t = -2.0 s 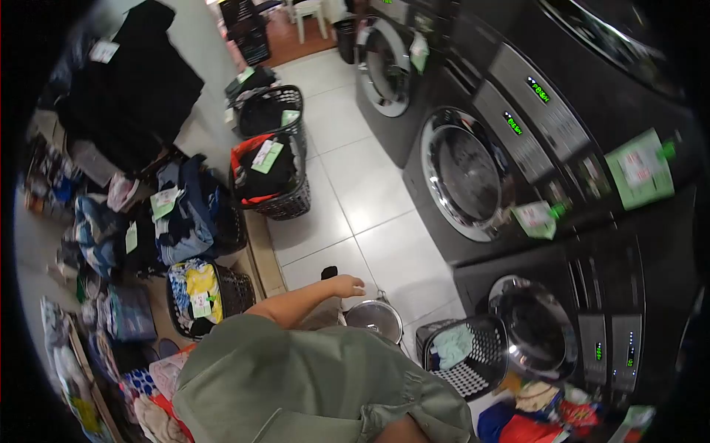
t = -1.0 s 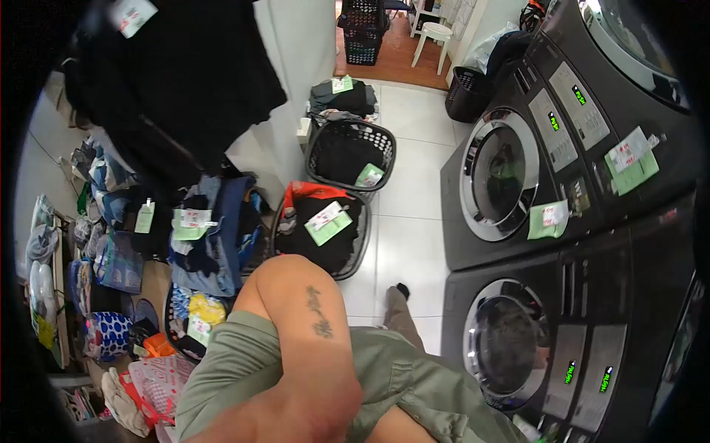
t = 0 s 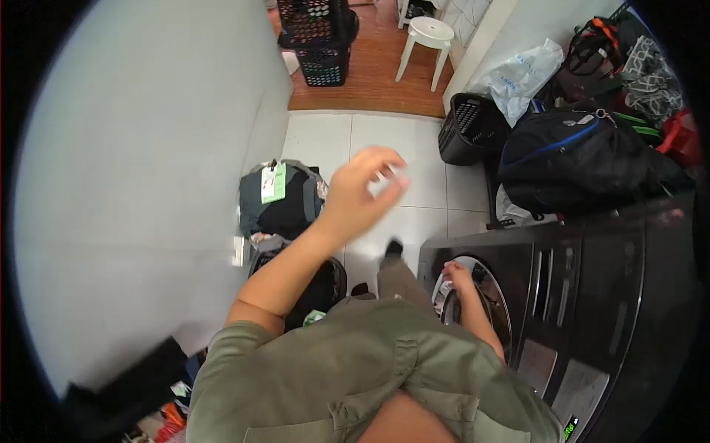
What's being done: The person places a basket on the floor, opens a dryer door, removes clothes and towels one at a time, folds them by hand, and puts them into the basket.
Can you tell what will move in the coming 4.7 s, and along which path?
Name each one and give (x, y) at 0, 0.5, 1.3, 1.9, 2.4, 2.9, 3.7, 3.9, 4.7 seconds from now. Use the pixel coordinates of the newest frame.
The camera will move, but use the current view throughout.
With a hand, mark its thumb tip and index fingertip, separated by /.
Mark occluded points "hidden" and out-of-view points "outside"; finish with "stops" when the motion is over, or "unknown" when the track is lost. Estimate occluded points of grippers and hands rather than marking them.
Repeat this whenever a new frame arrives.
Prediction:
black plastic laundry basket: (472, 128) (472, 128) (437, 153) (395, 281) (380, 393) (373, 433) (379, 427) (377, 441) (380, 439)
left hand: (403, 194)/(401, 175) (320, 170)/(319, 171) (399, 62)/(397, 64) (435, 195)/(436, 200) (399, 376)/(397, 365) (384, 436)/(383, 434) outside outside outside
right hand: (443, 265)/(442, 267) (451, 141)/(448, 149) (421, 160)/(423, 168) (340, 240)/(337, 249) (355, 367)/(349, 370) (325, 429)/(324, 422) outside outside unknown

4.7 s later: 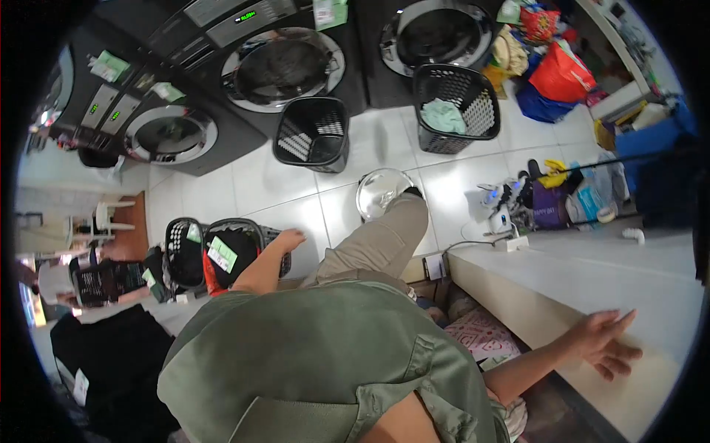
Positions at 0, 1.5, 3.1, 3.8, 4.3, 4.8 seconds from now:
brown towel: hidden hidden hidden (147, 9) (192, 25) (170, 13)
left hand: (305, 237)/(302, 236) (160, 206)/(170, 204) unknown

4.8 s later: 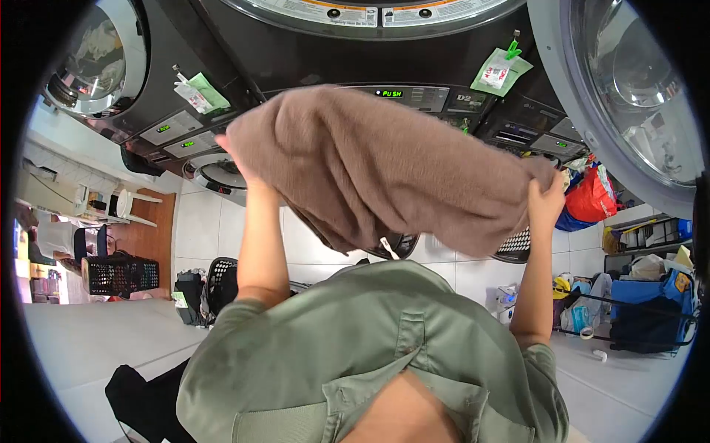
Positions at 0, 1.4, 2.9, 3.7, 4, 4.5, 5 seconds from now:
brown towel: (383, 166) (357, 192) (355, 225) (359, 242) (384, 196) (382, 222) (382, 222)
left hand: (261, 134)/(269, 114) (153, 178)/(167, 154) (301, 252)/(288, 215) (323, 244)/(321, 238) (355, 195)/(348, 184) (343, 244)/(329, 231) (424, 109)/(393, 66)
right hand: (533, 183)/(543, 173) (611, 211)/(602, 192) (422, 235)/(414, 195) (399, 236)/(393, 236) (420, 204)/(426, 202) outside (553, 61)/(519, 36)

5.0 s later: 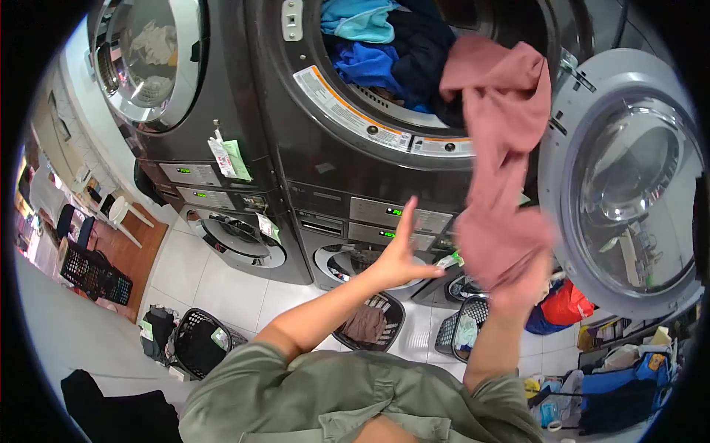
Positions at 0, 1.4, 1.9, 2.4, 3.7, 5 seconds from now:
dusty pink T-shirt: (499, 161) (529, 358) (415, 389) (477, 312) (392, 331) (395, 309)
left hand: (435, 254)/(417, 209) (423, 288)/(436, 306) (489, 325)/(489, 331) (488, 283)/(502, 278) (251, 291)/(253, 282) (302, 238)/(307, 237)
right hand: (546, 235)/(526, 210) (618, 357)/(610, 336) (413, 398)/(393, 387) (531, 312)/(530, 302) (539, 376)/(541, 371) (519, 301)/(507, 296)

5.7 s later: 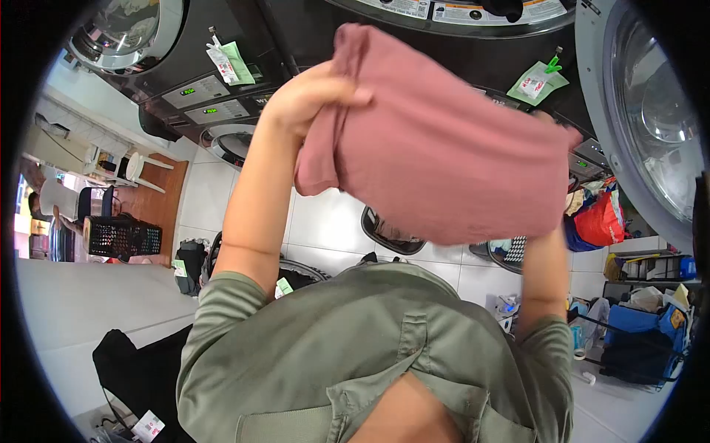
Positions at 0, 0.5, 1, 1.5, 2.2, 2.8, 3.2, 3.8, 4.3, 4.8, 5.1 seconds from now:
dusty pink T-shirt: (438, 150) (416, 199) (367, 280) (404, 227) (404, 208) stops
light blue garment: hidden hidden hidden hidden hidden (401, 51) (416, 172) (405, 184) (425, 166) (395, 208) (395, 208)
small black garment: (503, 9) (503, 9) (503, 9) (503, 9) (503, 9) (503, 9) (503, 9) (503, 9) (503, 9) (503, 9) outside
left hand: (367, 88)/(379, 82) (369, 143)/(384, 156) (345, 269)/(339, 277) (379, 227)/(370, 217) (344, 217)/(334, 211) (420, 99)/(433, 109) (448, 163)/(465, 140) (427, 136)/(426, 142) (424, 145)/(427, 128) (398, 162)/(387, 151) (397, 140)/(390, 134)
right hand: (522, 144)/(507, 144) (461, 163)/(437, 167) (398, 282)/(403, 287) (428, 242)/(433, 237) unknown

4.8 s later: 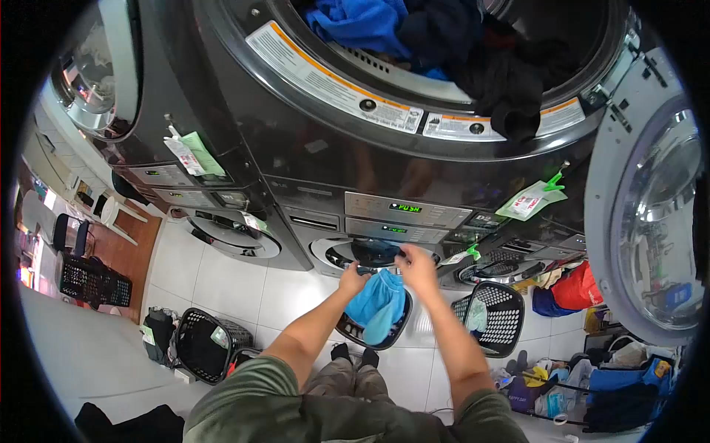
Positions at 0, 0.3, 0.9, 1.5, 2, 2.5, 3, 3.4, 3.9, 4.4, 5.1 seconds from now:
small black garment: (510, 100) (494, 87) (429, 287) (376, 332) (376, 332) (376, 332) (376, 332) (376, 332) hidden hidden hidden
long black leggings: (546, 61) (546, 61) (546, 61) (508, 64) (488, 264) (459, 276) (459, 226) (446, 224) stops
dark navy garment: hidden hidden hidden hidden hidden (467, 35) (513, 52) (461, 339) (316, 281) (336, 307) (365, 326)
maroon plaid garment: hidden hidden hidden (514, 35) (514, 35) (514, 35) (514, 192) (482, 310) (383, 313) (376, 323) (376, 323)
left hand: (370, 278)/(359, 263) (370, 268)/(362, 256) (424, 314)/(421, 280) (344, 332)/(338, 319) (428, 320)/(425, 285) (538, 128)/(531, 85) outside (521, 227)/(509, 234) (307, 252)/(305, 245) (331, 282)/(334, 286) (341, 301)/(336, 300)
right hand: (401, 260)/(408, 249) (522, 93)/(522, 71) (479, 287)/(472, 285) (536, 23)/(538, 22) (462, 366)/(458, 339) (435, 410)/(415, 404) (460, 366)/(455, 358) (509, 316)/(495, 286) (421, 310)/(412, 310) (392, 327)/(394, 329) (469, 194)/(503, 190)

